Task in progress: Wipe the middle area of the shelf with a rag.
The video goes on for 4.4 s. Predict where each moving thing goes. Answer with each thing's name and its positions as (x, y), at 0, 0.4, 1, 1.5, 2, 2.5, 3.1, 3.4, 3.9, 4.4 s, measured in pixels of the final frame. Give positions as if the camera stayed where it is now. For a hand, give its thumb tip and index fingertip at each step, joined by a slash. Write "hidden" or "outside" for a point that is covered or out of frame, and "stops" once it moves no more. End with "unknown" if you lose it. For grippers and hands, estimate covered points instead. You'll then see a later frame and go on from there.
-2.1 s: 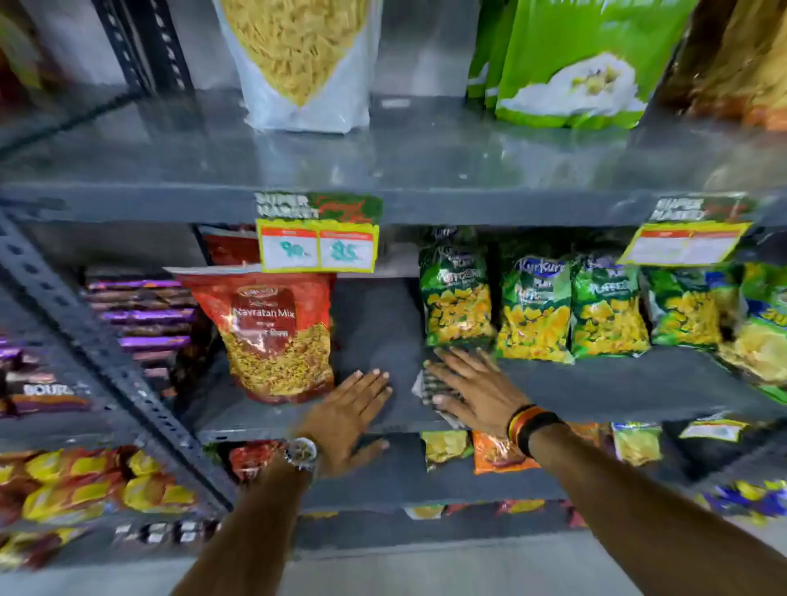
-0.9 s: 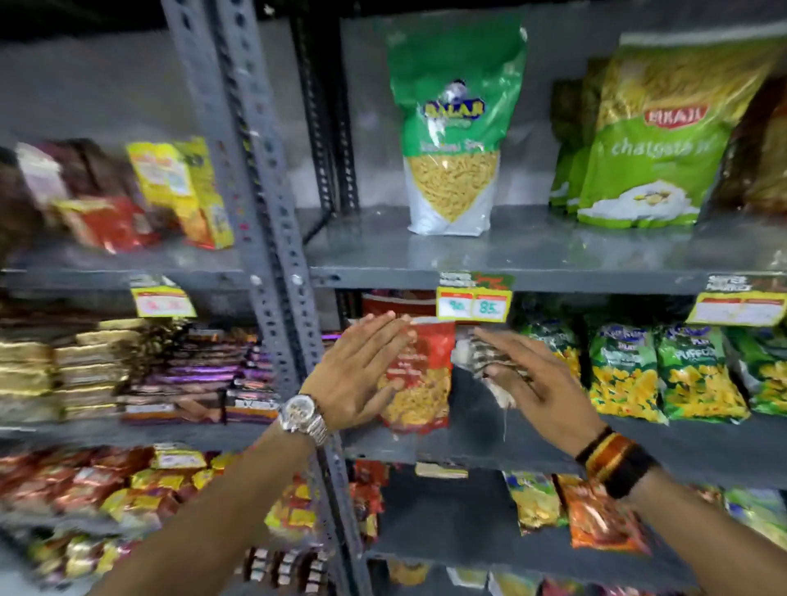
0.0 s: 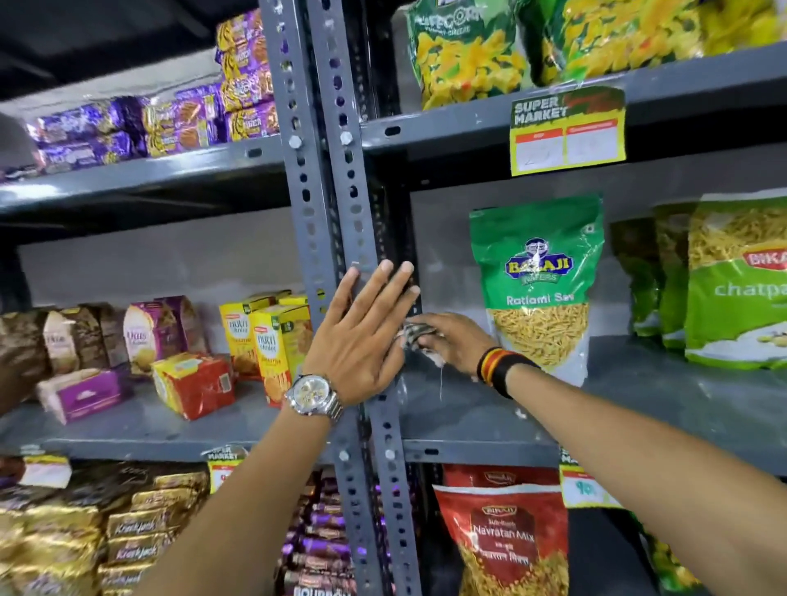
grey-white checked rag: (421, 338) (430, 332) (416, 374) (409, 383) (417, 380) (454, 384) (502, 374) (520, 399) (589, 395) (560, 394)
left hand: (401, 333)/(409, 279) (399, 333)/(408, 283) (398, 332)/(408, 285) (398, 333)/(408, 287) (401, 332)/(410, 289) (398, 331)/(407, 288) (399, 335)/(408, 290) (486, 446)/(469, 381) (525, 451)/(487, 389) (525, 451)/(484, 393)
right hand: (423, 340)/(410, 322) (430, 333)/(426, 324) (410, 380)/(398, 371) (401, 389)/(388, 382) (416, 380)/(402, 372) (450, 384)/(432, 373) (499, 365)/(480, 352) (520, 398)/(500, 386) (586, 390)/(564, 378) (556, 385)/(534, 377)

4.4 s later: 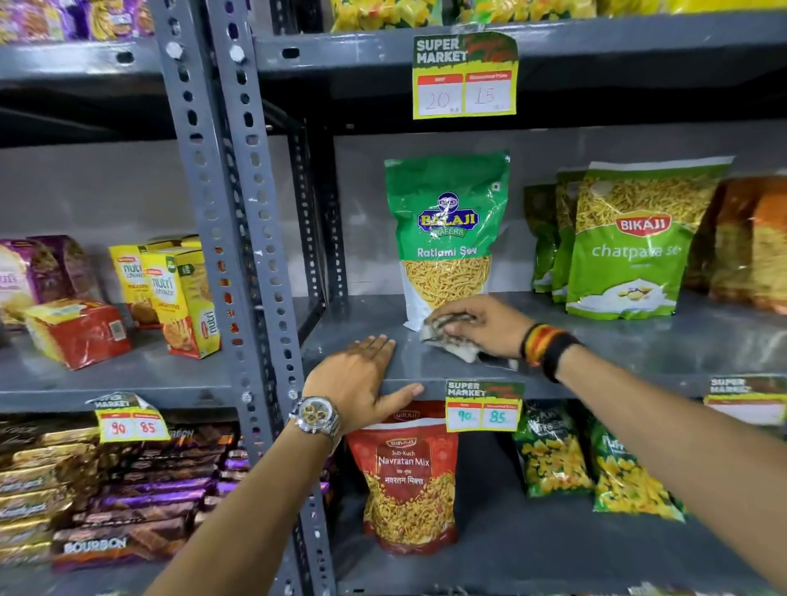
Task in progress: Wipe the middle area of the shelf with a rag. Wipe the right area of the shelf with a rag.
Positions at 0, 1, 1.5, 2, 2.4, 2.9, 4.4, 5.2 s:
grey-white checked rag: (454, 338) (586, 309) (500, 283) (495, 298) (528, 317) (528, 323) (629, 314) (663, 332)
left hand: (417, 386)/(389, 338) (494, 385)/(467, 340) (500, 380)/(480, 342) (496, 382)/(476, 343) (502, 382)/(479, 343) (504, 381)/(479, 343) (602, 376)/(546, 340) (594, 380)/(548, 341)
right hand: (451, 330)/(434, 323) (591, 302)/(573, 289) (505, 277)/(493, 272) (492, 299)/(485, 293) (527, 312)/(513, 302) (523, 317)/(509, 306) (628, 306)/(612, 296) (665, 334)/(645, 322)

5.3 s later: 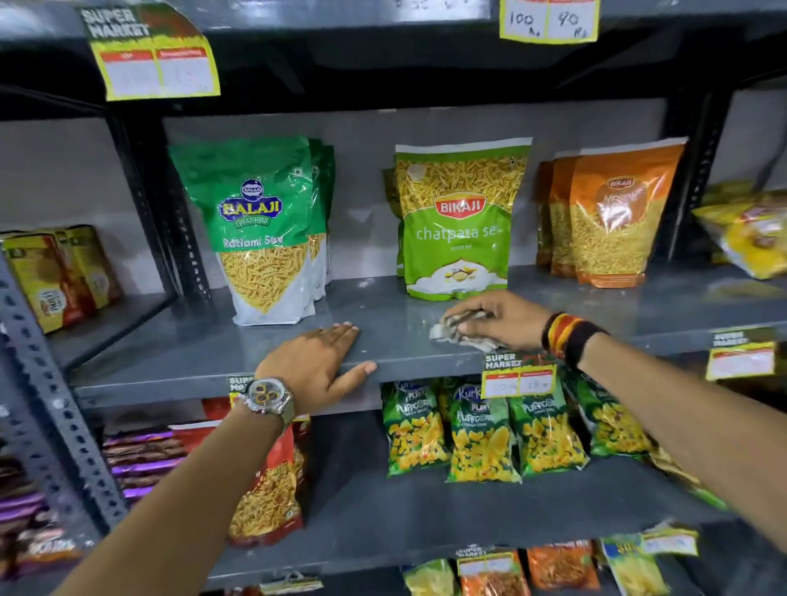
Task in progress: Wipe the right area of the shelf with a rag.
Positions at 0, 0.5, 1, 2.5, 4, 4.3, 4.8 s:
grey-white checked rag: (462, 332) (516, 292) (544, 322) (505, 256) (643, 321) (664, 281) (617, 289)
left hand: (370, 364)/(355, 326) (500, 357)/(455, 326) (497, 355)/(458, 322) (530, 349)/(502, 320) (542, 348)/(504, 324) (557, 343)/(514, 327) (655, 326)/(591, 306)
right hand: (465, 332)/(450, 322) (510, 282)/(496, 274) (545, 321)/(524, 314) (511, 252)/(505, 245) (638, 315)/(613, 302) (662, 271)/(643, 263) (623, 286)/(606, 280)

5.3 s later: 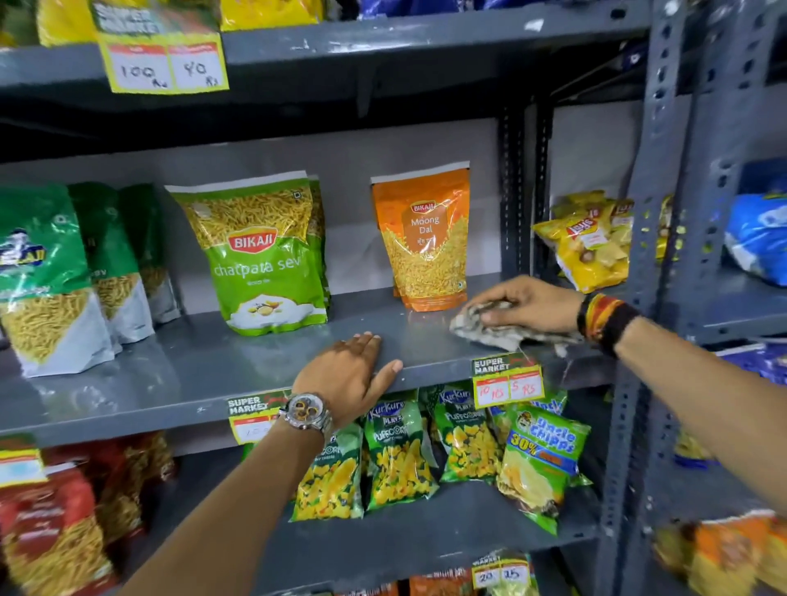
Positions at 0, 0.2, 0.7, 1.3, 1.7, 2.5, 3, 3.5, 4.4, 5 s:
grey-white checked rag: (489, 326) (482, 324) (518, 288) (491, 277) (483, 285) (490, 296) (509, 318) (512, 344) (475, 300) (466, 302)
left hand: (398, 362)/(374, 341) (399, 363)/(375, 343) (454, 366)/(434, 324) (452, 365)/(433, 329) (452, 367)/(434, 332) (454, 364)/(436, 323) (454, 365)/(438, 322) (453, 365)/(436, 326) (430, 371)/(412, 322) (430, 370)/(411, 325)
right hand: (483, 324)/(465, 313) (478, 324)/(463, 316) (516, 280)/(507, 269) (494, 275)/(494, 272) (475, 286)/(466, 280) (484, 291)/(473, 283) (499, 312)/(485, 305) (503, 335)/(487, 326) (474, 293)/(470, 289) (462, 295)/(452, 286)

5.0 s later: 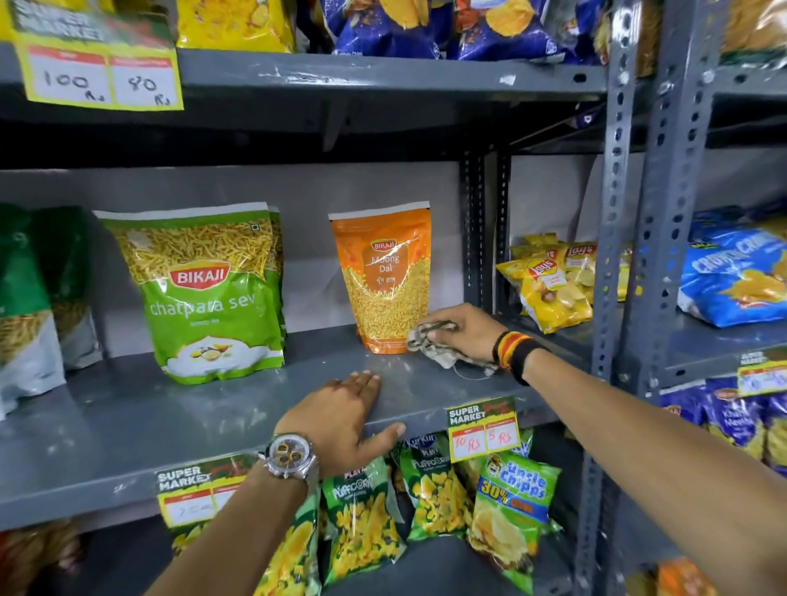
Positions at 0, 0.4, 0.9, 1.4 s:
grey-white checked rag: (437, 344) (480, 403) (484, 391) (464, 546)
left hand: (404, 425)/(380, 371) (403, 429)/(377, 375) (403, 429)/(377, 375) (378, 584)/(375, 521)
right hand: (433, 337)/(422, 327) (464, 398)/(443, 385) (484, 384)/(467, 373) (456, 530)/(437, 516)

